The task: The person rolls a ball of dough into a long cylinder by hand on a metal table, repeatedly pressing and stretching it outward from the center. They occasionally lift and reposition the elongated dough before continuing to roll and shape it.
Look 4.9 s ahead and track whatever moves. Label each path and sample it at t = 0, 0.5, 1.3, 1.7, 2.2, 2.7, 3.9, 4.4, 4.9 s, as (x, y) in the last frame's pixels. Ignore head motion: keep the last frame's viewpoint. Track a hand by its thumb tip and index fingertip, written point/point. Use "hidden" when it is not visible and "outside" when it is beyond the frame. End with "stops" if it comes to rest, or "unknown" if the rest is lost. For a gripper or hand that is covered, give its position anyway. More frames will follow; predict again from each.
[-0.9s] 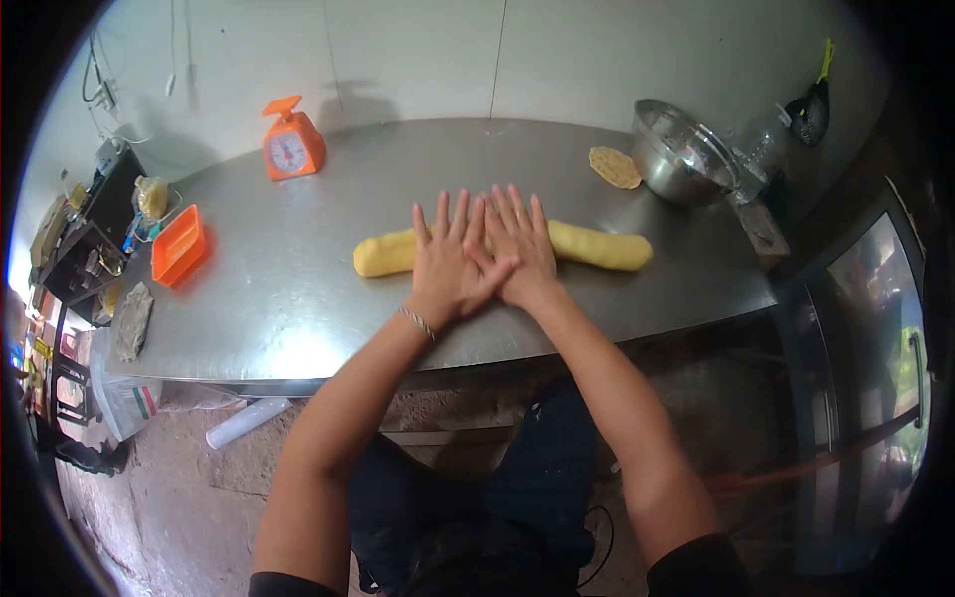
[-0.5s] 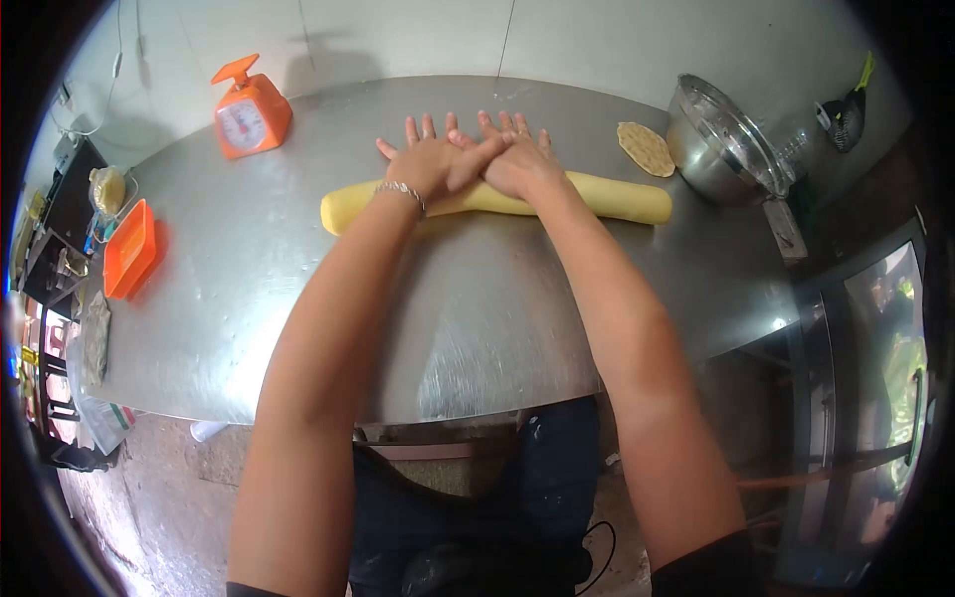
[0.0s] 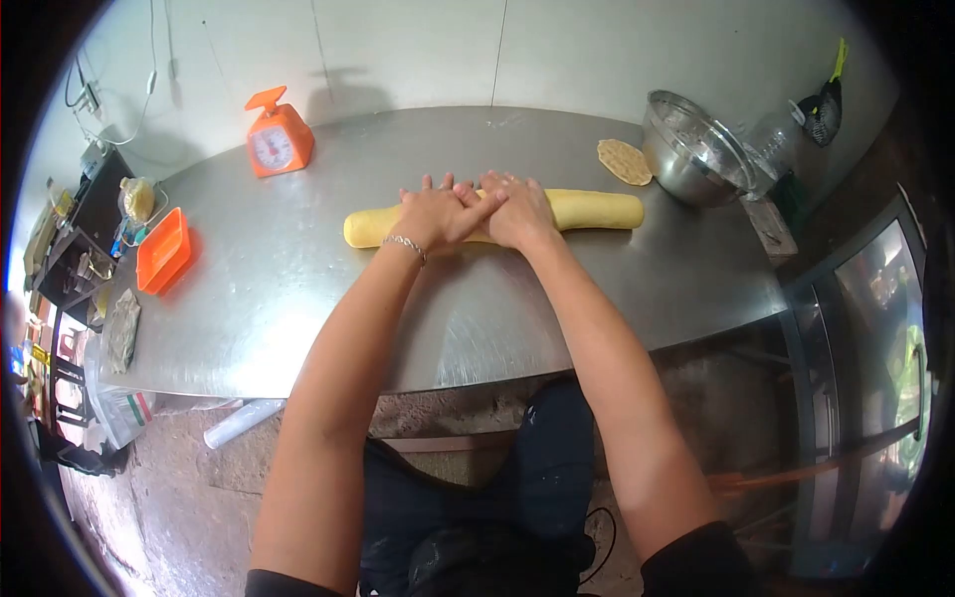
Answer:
long yellow dough roll: (494, 216) (498, 248) (496, 234) (505, 248) (504, 287) (505, 290) (515, 293) (406, 246) (406, 281)
left hand: (506, 204)/(470, 182) (498, 295)/(463, 216) (440, 218)/(415, 203) (441, 282)/(408, 234) (406, 326)/(410, 279) (415, 344)/(405, 299) (372, 333)/(371, 310) (252, 275)/(251, 254) (264, 279)/(263, 259)
right hand: (461, 191)/(486, 184) (499, 276)/(521, 212) (558, 183)/(571, 178) (588, 250)/(605, 221) (607, 317)/(609, 244) (615, 322)/(613, 268) (635, 281)/(620, 241) (575, 245)/(566, 200) (563, 260)/(551, 228)

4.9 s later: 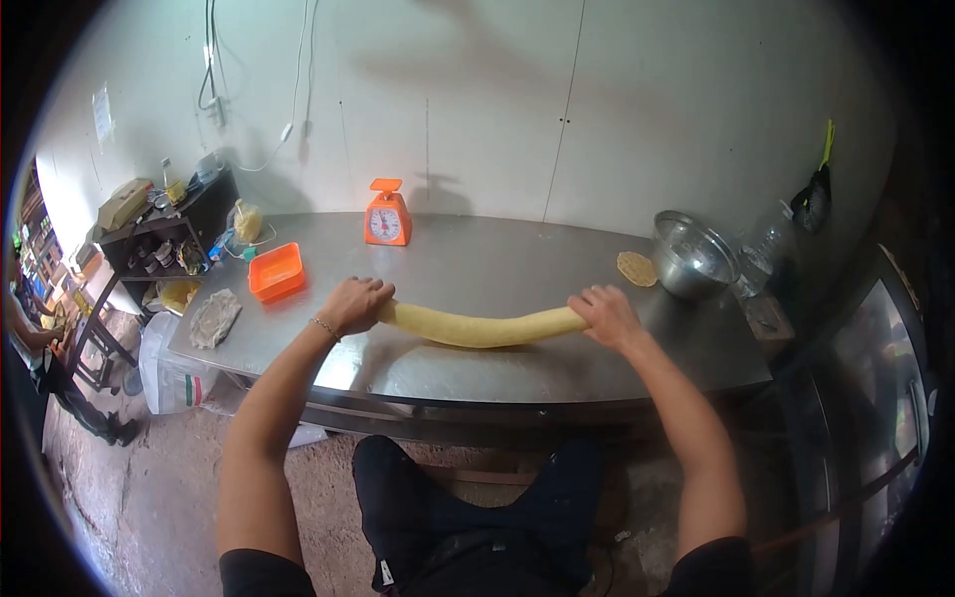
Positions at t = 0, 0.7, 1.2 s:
left hand: (378, 313)/(383, 298) (482, 271)/(468, 247) (508, 321)/(490, 310)
right hand: (583, 330)/(576, 307) (504, 266)/(519, 244) (478, 319)/(493, 302)

